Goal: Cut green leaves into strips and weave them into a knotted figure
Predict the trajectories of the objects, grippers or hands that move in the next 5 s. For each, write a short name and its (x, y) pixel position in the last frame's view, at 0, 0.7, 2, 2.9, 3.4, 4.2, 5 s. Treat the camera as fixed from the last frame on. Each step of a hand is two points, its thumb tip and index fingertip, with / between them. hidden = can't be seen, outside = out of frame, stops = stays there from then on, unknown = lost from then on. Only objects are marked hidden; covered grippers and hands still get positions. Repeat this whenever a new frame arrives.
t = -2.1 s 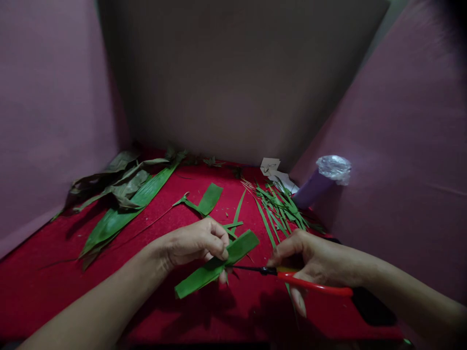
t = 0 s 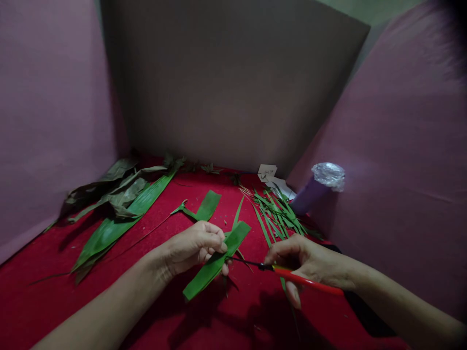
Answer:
red and yellow scissors: (282, 272) (281, 274) (265, 232) hidden hidden hidden (279, 236)
narrow green leaf strip: (217, 260) (218, 262) (225, 244) (225, 237) (230, 228) (228, 225) (212, 183)
left hand: (226, 251)/(218, 247) (226, 253)/(221, 250) (228, 233)/(224, 238) (229, 230)/(228, 239) (227, 228)/(221, 236) (224, 228)/(219, 233) (208, 189)/(201, 192)
right hand: (275, 283)/(265, 274) (278, 283)/(275, 282) (270, 236)/(267, 230) (237, 217)/(239, 214) (244, 208)/(250, 218) (241, 208)/(250, 220) (256, 208)/(250, 220)

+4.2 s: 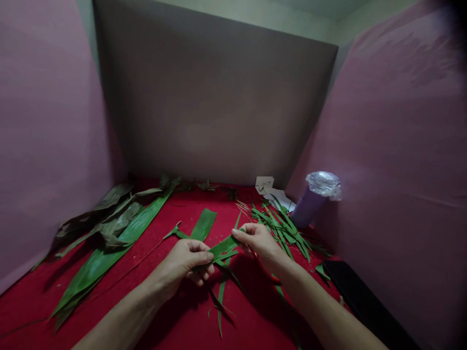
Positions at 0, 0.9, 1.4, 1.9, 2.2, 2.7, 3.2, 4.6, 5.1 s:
red and yellow scissors: hidden (279, 256) (279, 256) (279, 256) (279, 256) (279, 256) (279, 256) (258, 231) (247, 260)
narrow green leaf strip: (220, 250) (200, 205) (182, 210) (177, 216) stops
rectangular green leaf piece: (204, 225) (204, 225) (204, 225) (207, 223) (209, 223) (229, 246) (228, 260) (199, 225) (191, 218)
left hand: (215, 253)/(210, 259) (197, 211)/(192, 215) (184, 204)/(183, 203) unknown
right hand: (233, 230)/(243, 242) (249, 228)/(246, 241) (247, 231)/(244, 246) (245, 232)/(245, 248) (244, 234)/(245, 248) (237, 239)/(236, 240) (238, 242)/(241, 256) (263, 240)/(255, 229) (239, 271)/(238, 255)

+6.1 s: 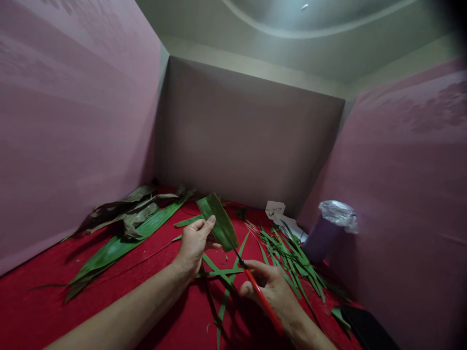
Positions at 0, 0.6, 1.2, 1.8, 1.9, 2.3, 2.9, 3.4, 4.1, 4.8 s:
rectangular green leaf piece: (218, 222) (219, 222) (219, 223) (219, 223) (219, 223) (219, 223) (219, 223) (223, 228) (227, 234) (229, 239)
left hand: (217, 217)/(214, 229) (226, 227)/(222, 229) (229, 235)/(224, 229) (229, 234)/(224, 228) (229, 234)/(225, 228) (228, 235)/(223, 229) (229, 235)/(223, 227) (231, 239)/(220, 230) (238, 245)/(227, 234) (230, 235)/(227, 238)

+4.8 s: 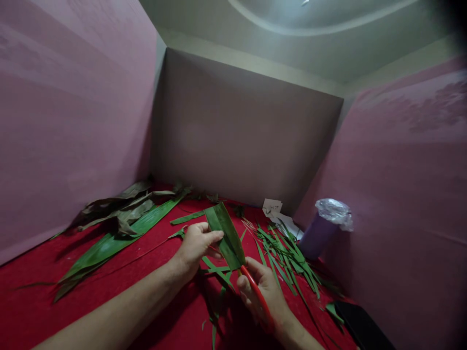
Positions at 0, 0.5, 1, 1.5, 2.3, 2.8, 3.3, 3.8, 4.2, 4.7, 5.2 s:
red and yellow scissors: (248, 277) (247, 278) (250, 275) (247, 276) (249, 274) (248, 274) (244, 275) (243, 277) (242, 275) (243, 274) (247, 261)
rectangular green leaf piece: (225, 236) (225, 238) (233, 250) (230, 259) (235, 275) (229, 270) (220, 269) (220, 265) (227, 257) (227, 255) (225, 240)
green leaf offcut: hidden hidden hidden hidden hidden (244, 255) (246, 254) (246, 254) (249, 260) (251, 264) (242, 253)
left hand: (227, 232)/(224, 235) (228, 236)/(223, 240) (236, 249)/(235, 251) (228, 234)/(227, 239) (236, 247)/(235, 250) (230, 238)/(228, 245) (227, 237)/(223, 240) (225, 234)/(219, 239) (225, 242)/(217, 233) (226, 235)/(220, 237) (228, 239)/(229, 238)
right hand: (237, 276)/(234, 273) (237, 276)/(237, 256) (241, 273)/(239, 254) (238, 277)/(237, 254) (239, 273)/(239, 253) (235, 271)/(240, 251) (234, 280)/(251, 237) (240, 288)/(245, 240) (239, 272)/(240, 244) (244, 282)/(243, 243) (242, 264)/(244, 247)

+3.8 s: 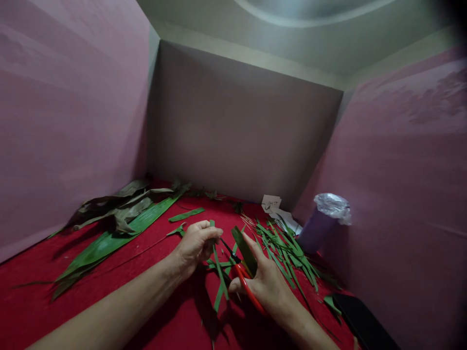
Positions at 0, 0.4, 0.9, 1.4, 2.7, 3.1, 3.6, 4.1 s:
red and yellow scissors: (242, 272) (241, 270) (242, 270) (245, 257) (242, 269) stops
rectangular green leaf piece: (218, 261) (225, 253) (225, 251) (223, 236) (204, 214) (206, 217) stops
green leaf offcut: (244, 250) (247, 256) (250, 259) (239, 248) stops
left hand: (223, 230)/(217, 235) (223, 238)/(215, 229) (224, 232)/(218, 233) (226, 235)/(227, 234) (211, 217)/(206, 221) (213, 219)/(208, 223) (214, 218)/(209, 222) (217, 225)/(212, 221)
right hand: (238, 283)/(244, 235) (237, 268)/(239, 239) (243, 278)/(242, 239) (240, 260)/(242, 242) (229, 278)/(235, 266) (230, 278)/(235, 265) (231, 277)/(237, 267) (230, 273)/(238, 266)

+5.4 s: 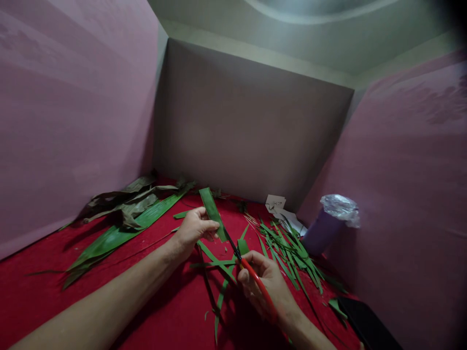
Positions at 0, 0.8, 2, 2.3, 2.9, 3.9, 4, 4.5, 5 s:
rectangular green leaf piece: (213, 214) (214, 215) (216, 217) (217, 219) (223, 226) (227, 232) (229, 235) (234, 248) (230, 244)
left hand: (222, 224)/(217, 219) (223, 226)/(219, 221) (224, 229)/(220, 222) (226, 231)/(221, 225) (231, 237)/(226, 224) (229, 227)/(222, 223) (231, 230)/(224, 224) (237, 244)/(232, 232) (230, 224)/(225, 229)

